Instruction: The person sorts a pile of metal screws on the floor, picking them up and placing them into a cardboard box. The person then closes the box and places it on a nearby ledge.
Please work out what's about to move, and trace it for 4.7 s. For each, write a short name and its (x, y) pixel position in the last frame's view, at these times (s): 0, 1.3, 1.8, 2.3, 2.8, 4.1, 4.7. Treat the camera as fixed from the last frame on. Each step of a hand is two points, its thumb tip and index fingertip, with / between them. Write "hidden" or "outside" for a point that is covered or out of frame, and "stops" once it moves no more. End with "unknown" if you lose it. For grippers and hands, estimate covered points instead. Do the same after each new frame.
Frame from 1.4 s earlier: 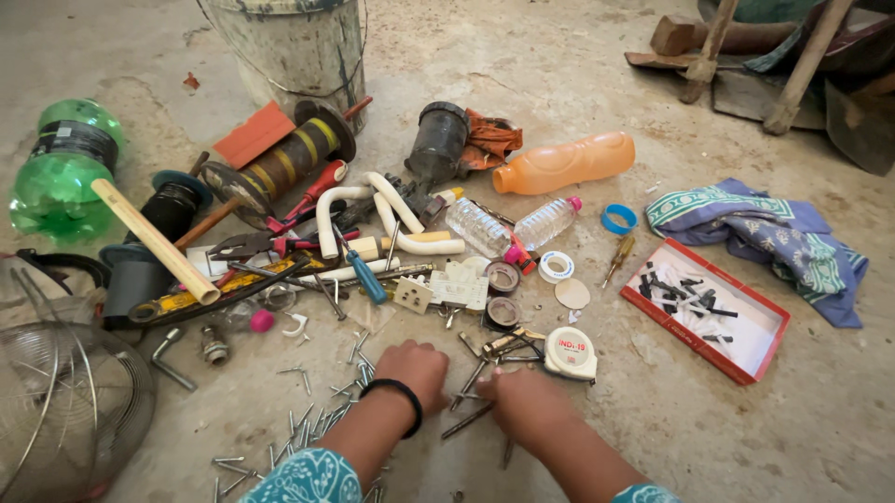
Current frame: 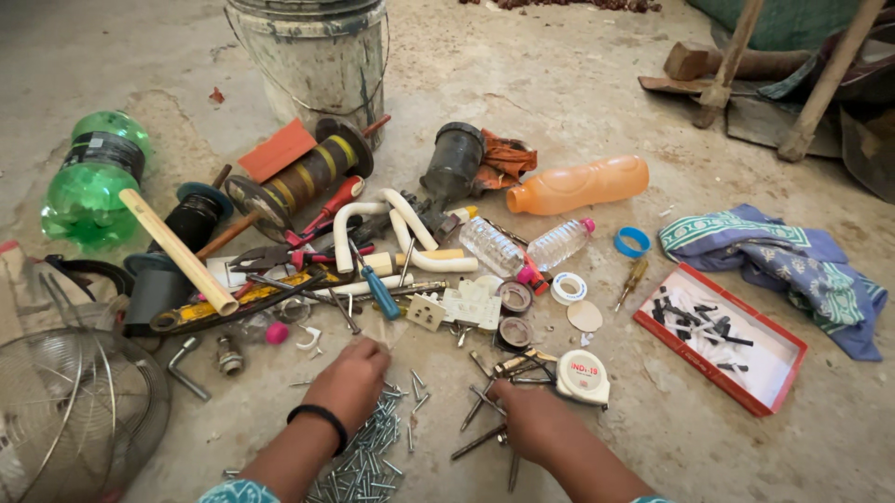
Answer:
pile of silver screws: (364, 454) (364, 454) (288, 371) (287, 387) (299, 408) (303, 427) (303, 427)
handful of silver screws: hidden hidden hidden hidden hidden (262, 415) (173, 390)
left hand: (377, 376)/(382, 369) (271, 449)/(274, 401) (326, 441)/(309, 408) (275, 472)/(274, 464) (305, 429)/(274, 408) (278, 429)/(276, 405) (183, 403)/(181, 379)
right hand: (510, 423)/(496, 398) (471, 337)/(458, 326) (342, 422)/(331, 385) (354, 423)/(341, 361) (337, 396)/(334, 371) (333, 408)/(329, 401) (253, 356)/(242, 375)

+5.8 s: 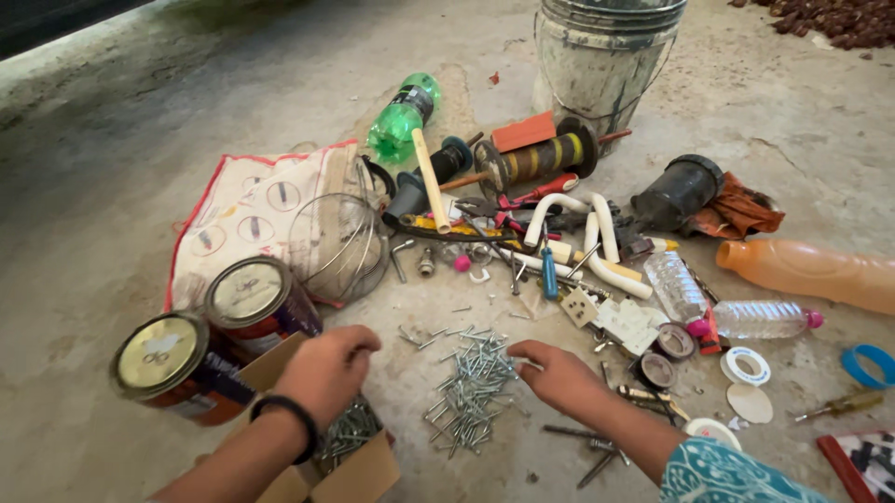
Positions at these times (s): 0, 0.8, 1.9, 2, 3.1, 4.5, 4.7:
pile of silver screws: (473, 388) (453, 422) (448, 375) (449, 367) (467, 370) (459, 395) (459, 395)
handful of silver screws: hidden hidden hidden hidden hidden (327, 371) (317, 387)
left hand: (364, 355)/(370, 344) (428, 389)/(433, 375) (475, 421)/(484, 416) (471, 423)/(481, 414) (460, 392)/(456, 355) (333, 375)/(333, 364) (320, 396)/(321, 386)
right hand: (515, 368)/(507, 351) (555, 420)/(516, 388) (564, 412)/(513, 388) (557, 410)/(511, 378) (547, 397)/(511, 354) (538, 413)/(504, 376) (550, 412)/(517, 369)

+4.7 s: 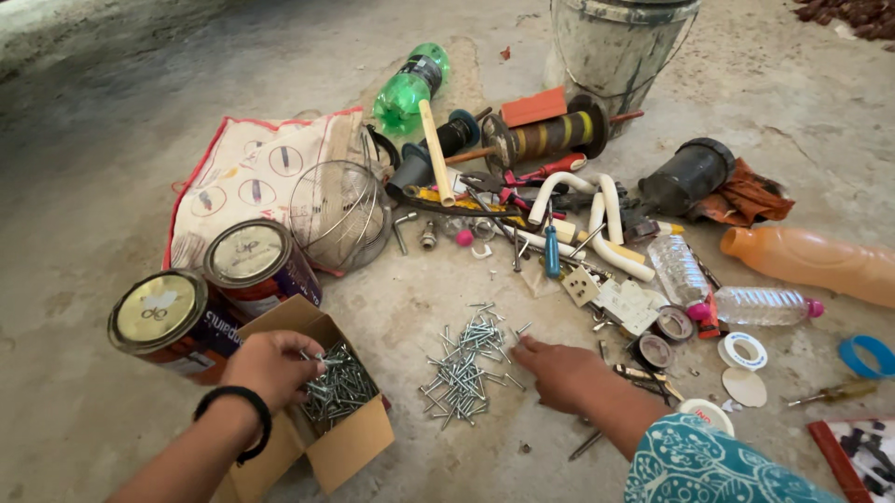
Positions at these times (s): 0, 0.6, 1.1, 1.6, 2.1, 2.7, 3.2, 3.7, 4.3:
pile of silver screws: (464, 366) (464, 366) (453, 348) (463, 355) (473, 357) (485, 367) stops
handful of silver screws: hidden hidden hidden hidden (445, 342) (430, 362) (397, 357) (315, 360) hidden
left hand: (319, 368)/(320, 359) (369, 354)/(385, 339) (420, 393)/(416, 372) (464, 389)/(439, 323) (439, 366)/(457, 344) (424, 370)/(433, 355) (381, 355)/(390, 340) (303, 358)/(312, 347) (323, 348)/(332, 338)
right hand: (547, 389)/(515, 348) (556, 382)/(518, 341) (559, 378)/(509, 337) (544, 388)/(502, 353) (541, 380)/(495, 343) (550, 378)/(494, 346) (552, 379)/(500, 347) (572, 382)/(523, 344) (573, 382)/(526, 344)

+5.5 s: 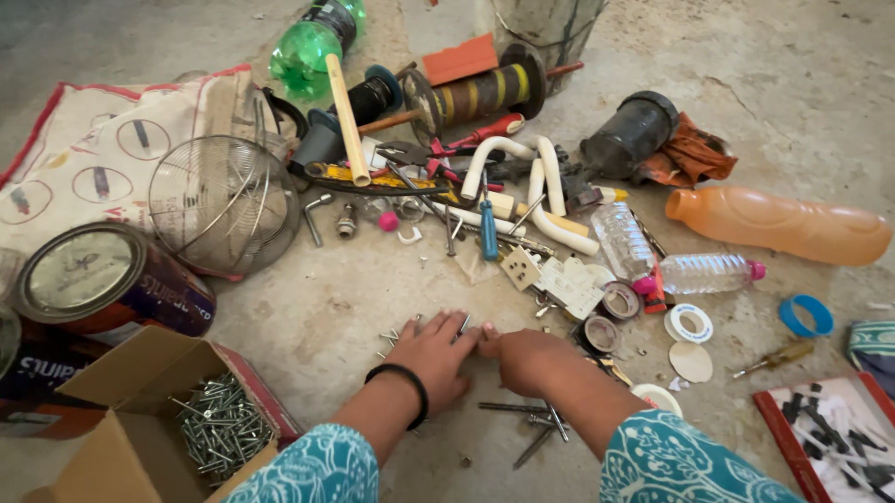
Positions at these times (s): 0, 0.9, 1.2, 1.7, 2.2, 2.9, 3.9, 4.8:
pile of silver screws: (417, 335) (425, 369) (430, 370) (424, 380) (424, 380) (424, 380) (421, 378) (418, 390)
handful of silver screws: hidden hidden hidden (413, 351) (364, 337) (243, 376) hidden hidden
left hand: (465, 376)/(477, 327) (412, 402)/(430, 335) (411, 393)/(432, 351) (397, 368)/(413, 353) (367, 351)/(370, 334) (233, 385)/(239, 366) (438, 418)/(383, 372) (395, 385)/(403, 382)
right hand: (509, 384)/(476, 341) (520, 373)/(468, 340) (520, 368)/(469, 337) (518, 371)/(466, 337) (527, 367)/(476, 340) (535, 371)/(486, 342) (509, 392)/(468, 353) (512, 388)/(464, 355)

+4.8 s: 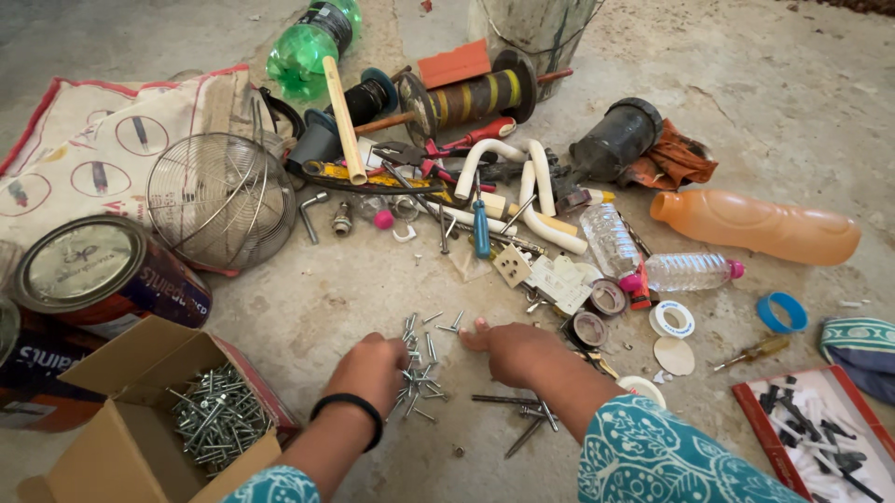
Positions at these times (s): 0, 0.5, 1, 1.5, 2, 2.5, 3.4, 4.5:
pile of silver screws: (418, 370) (416, 378) (416, 378) (416, 378) (416, 378) (424, 378) (416, 404) (412, 375)
handful of silver screws: hidden (364, 365) (235, 369) hidden hidden hidden hidden hidden
left hand: (394, 368)/(402, 365) (358, 359)/(359, 352) (228, 374)/(232, 364) (202, 398)/(214, 384) (318, 376)/(327, 352) (417, 380)/(429, 355) (407, 401)/(423, 375) (396, 410)/(420, 378)

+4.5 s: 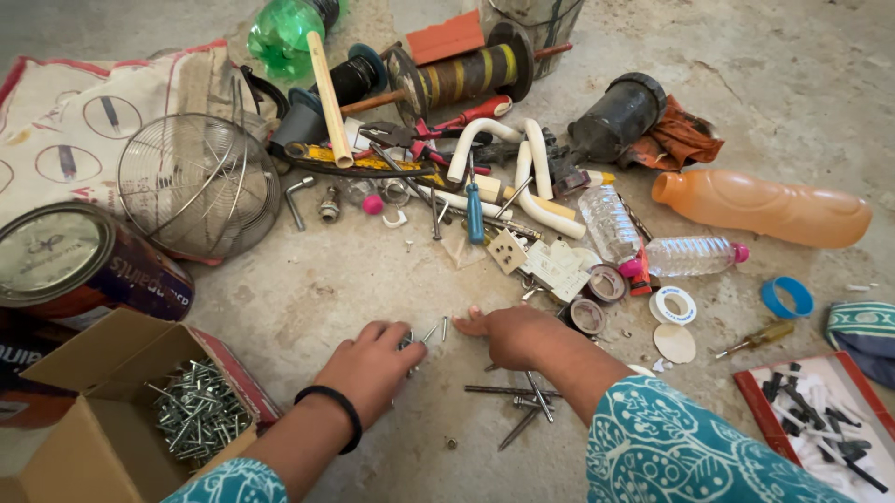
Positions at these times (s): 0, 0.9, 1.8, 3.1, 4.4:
pile of silver screws: (414, 347) (374, 373) (374, 373) (391, 350) (420, 375)
handful of silver screws: hidden (366, 341) (217, 362) hidden hidden
left hand: (395, 384)/(421, 354) (358, 348)/(366, 338) (210, 365)/(221, 353) (405, 379)/(355, 353) (421, 396)/(439, 351)

